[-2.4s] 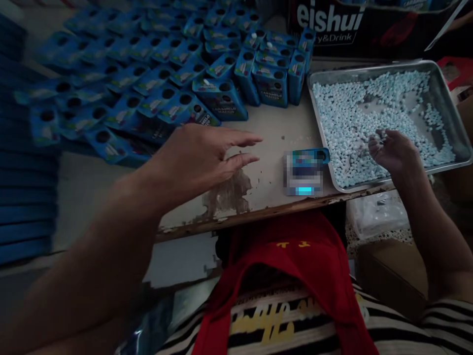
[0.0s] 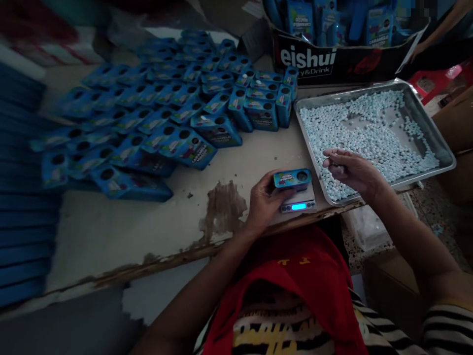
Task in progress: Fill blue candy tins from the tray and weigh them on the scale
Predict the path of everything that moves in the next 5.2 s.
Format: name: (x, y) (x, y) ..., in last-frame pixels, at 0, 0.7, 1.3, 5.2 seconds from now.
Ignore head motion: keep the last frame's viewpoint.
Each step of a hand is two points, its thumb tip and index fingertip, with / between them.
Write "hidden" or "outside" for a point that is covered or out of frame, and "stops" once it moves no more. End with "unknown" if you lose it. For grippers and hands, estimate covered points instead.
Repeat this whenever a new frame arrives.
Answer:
left hand: (298, 190)/(284, 172) (217, 208)/(190, 185) (274, 197)/(260, 164) unknown
right hand: (323, 155)/(324, 154) (322, 147)/(329, 151) (301, 163)/(305, 165) unknown

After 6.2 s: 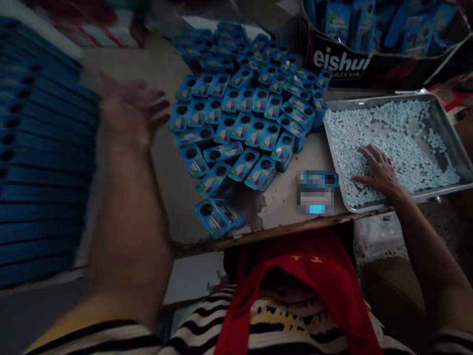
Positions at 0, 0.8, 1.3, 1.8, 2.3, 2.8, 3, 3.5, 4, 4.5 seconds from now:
left hand: (124, 53)/(154, 83) (300, 198)/(289, 170) (316, 190)/(304, 162) (305, 194)/(300, 165) (304, 189)/(303, 171) (306, 185)/(307, 169) (303, 188)/(303, 171) (299, 186)/(301, 173) (299, 189)/(303, 175) (292, 196)/(295, 179)
right hand: (351, 174)/(359, 149) (357, 171)/(360, 171) (338, 172)/(340, 169) (334, 176)/(319, 177) (340, 165)/(335, 163) (349, 169)/(346, 165) (325, 176)/(315, 178) (351, 185)/(343, 178) (352, 183)/(357, 179) (324, 185)/(328, 181)

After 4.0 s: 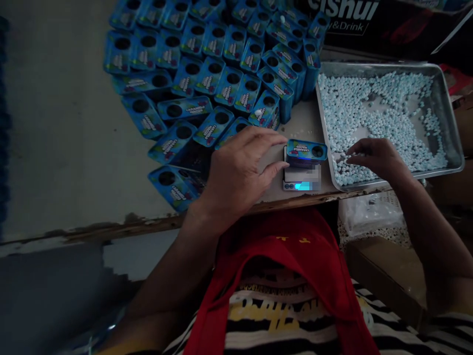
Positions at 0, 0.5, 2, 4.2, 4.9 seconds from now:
blue candy tin: (265, 111) (265, 111) (265, 111) (265, 111) (304, 161)
left hand: (282, 159)/(287, 142) (273, 167)/(277, 147) (304, 162)/(306, 133) (126, 181)/(107, 157) (279, 184)/(275, 162)
right hand: (342, 160)/(348, 157) (311, 156)/(316, 153) (321, 137)/(313, 127) (338, 144)/(333, 141) (301, 153)/(301, 153)

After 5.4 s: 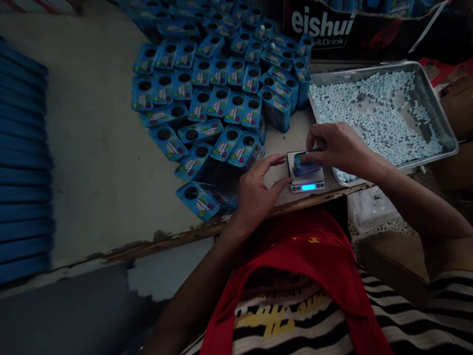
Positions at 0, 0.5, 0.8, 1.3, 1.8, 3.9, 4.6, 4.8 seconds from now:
blue candy tin: (306, 163) (312, 158) (347, 132) (347, 125) (306, 156) (92, 89) outside hidden
blue candy tin: (276, 110) (276, 110) (276, 110) (276, 110) (276, 110) (276, 104) (301, 139) (309, 150)
left hand: (291, 177)/(285, 156) (312, 164)/(303, 151) (343, 129)/(358, 129) (348, 120)/(355, 123) (308, 164)/(293, 148) (135, 106)/(0, 26) outside unknown
right hand: (302, 156)/(308, 151) (340, 143)/(339, 138) (359, 121)/(349, 135) (352, 126)/(351, 128) (342, 136)/(343, 136) (280, 119)/(273, 122) unknown

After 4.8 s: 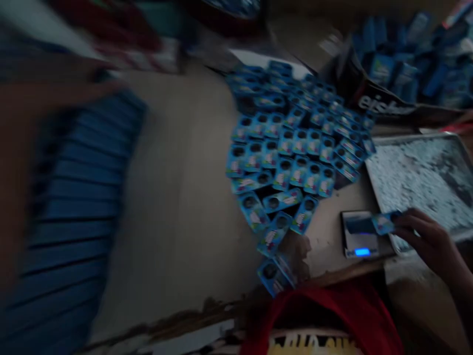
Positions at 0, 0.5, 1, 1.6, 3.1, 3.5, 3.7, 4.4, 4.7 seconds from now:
blue candy tin: (377, 223) (381, 238) (381, 238) (373, 232) hidden hidden hidden hidden hidden
blue candy tin: (275, 276) (275, 276) (275, 276) (275, 276) (275, 276) (275, 276) (275, 276) (314, 285) (371, 230)
right hand: (392, 234)/(389, 234) (406, 241)/(402, 231) (406, 222)/(403, 212) (407, 202)/(387, 207) unknown

